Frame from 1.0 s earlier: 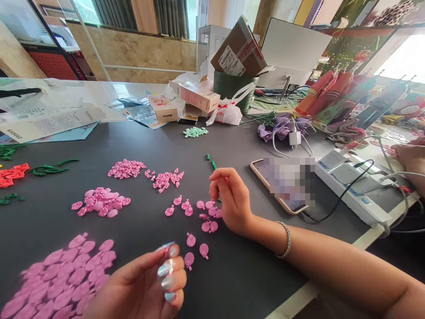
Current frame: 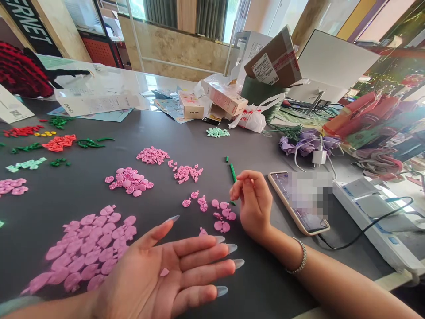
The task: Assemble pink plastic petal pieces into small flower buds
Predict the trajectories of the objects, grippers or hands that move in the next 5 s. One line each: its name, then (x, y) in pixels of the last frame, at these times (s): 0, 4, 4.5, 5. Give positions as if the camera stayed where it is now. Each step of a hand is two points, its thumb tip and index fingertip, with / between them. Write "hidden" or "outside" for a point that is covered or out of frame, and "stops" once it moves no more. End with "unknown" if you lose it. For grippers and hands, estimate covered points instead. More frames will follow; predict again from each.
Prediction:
small pink plastic petal: (164, 272) hidden hidden (164, 307)
right hand: (246, 180)/(238, 181) (238, 183)/(231, 185) (238, 181)/(231, 183) (242, 176)/(233, 175)

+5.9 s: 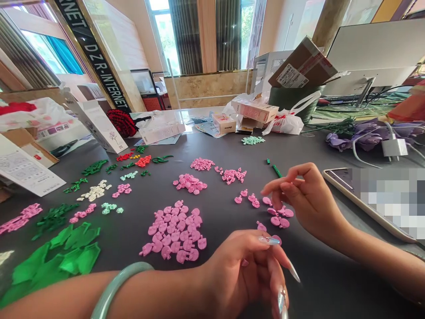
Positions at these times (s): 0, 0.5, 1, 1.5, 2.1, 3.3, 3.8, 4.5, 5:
pink plastic flower bud: (276, 239) hidden hidden hidden hidden hidden (254, 218) (259, 221) (262, 223)
pink petal piece with peg: (256, 203) (256, 203) (256, 203) (255, 206) (257, 206) hidden (256, 219) (260, 222) (263, 224)
left hand: (267, 240)/(289, 270) (244, 217)/(263, 235) (238, 213)/(254, 228) (239, 215)/(254, 230) (237, 209)/(256, 227) (248, 212)/(242, 236) (256, 213)/(245, 238) (263, 224)/(254, 252) (269, 230)/(270, 258)
right hand: (282, 182)/(291, 186) (264, 198)/(270, 205) (263, 198)/(256, 204) (261, 207)/(255, 213) (264, 202)/(257, 210) (258, 215)/(257, 213) (255, 223)/(260, 216) (260, 240)/(271, 222) (264, 248)/(276, 223)

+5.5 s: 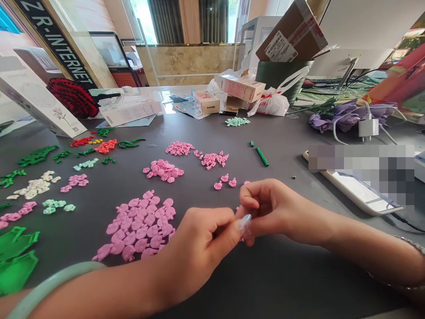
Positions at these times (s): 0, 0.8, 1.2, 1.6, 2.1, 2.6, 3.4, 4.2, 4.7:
pink plastic flower bud: (240, 213) (237, 215) (240, 214) (239, 217) (238, 215) (237, 212) hidden hidden (233, 204)
left hand: (245, 221)/(244, 251) (233, 209)/(223, 242) (243, 218)/(234, 249) (239, 215)/(231, 244) (234, 210)/(225, 240) (244, 208)/(236, 238) (226, 192)/(227, 210) (227, 190)/(233, 205) (240, 203)/(240, 228)
right hand: (237, 239)/(257, 209) (238, 232)/(249, 206) (238, 233)/(251, 215) (234, 234)/(251, 211) (228, 227)/(254, 211) (243, 206)/(256, 214) (225, 236)/(226, 239) (233, 218)/(231, 230) (240, 193)/(233, 195)

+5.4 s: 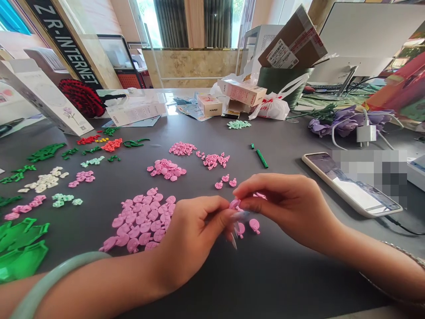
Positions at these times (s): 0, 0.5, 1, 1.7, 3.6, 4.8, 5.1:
pink plastic flower bud: (234, 205) (236, 209) (238, 213) hidden hidden (219, 197) (220, 199)
small pink plastic petal: (237, 201) (238, 206) (238, 210) hidden hidden hidden hidden
left hand: (238, 205)/(234, 235) (239, 212)/(229, 239) (237, 216)/(229, 241) (242, 212)/(232, 245) (234, 209)/(234, 243) (220, 187)/(221, 213) (221, 188)/(220, 216)
right hand: (238, 200)/(236, 203) (243, 201)/(238, 213) (243, 204)/(240, 217) (239, 204)/(237, 214) (190, 149)/(187, 152) (225, 197)/(224, 202) (225, 198)/(225, 203)

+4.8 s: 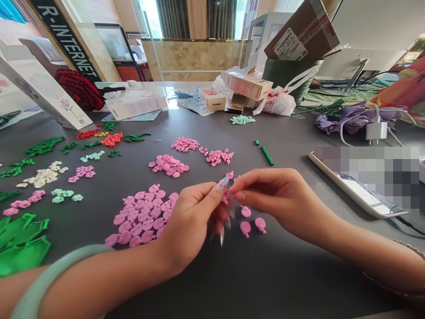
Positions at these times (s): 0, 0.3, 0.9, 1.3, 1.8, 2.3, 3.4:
pink plastic flower bud: (225, 196) (227, 197) (229, 191) (230, 194) (234, 194) (229, 194) (224, 188)
left hand: (227, 184)/(227, 212) (228, 186)/(227, 215) (243, 193)/(237, 217) (249, 200)/(245, 212) (238, 192)/(247, 219) (232, 189)/(236, 214) (225, 181)/(228, 205)
right hand: (233, 196)/(231, 201) (232, 197)/(232, 202) (232, 191)/(237, 199) (234, 190)/(240, 201) (235, 192)/(239, 199) (244, 190)/(246, 192) (242, 184)/(242, 187)

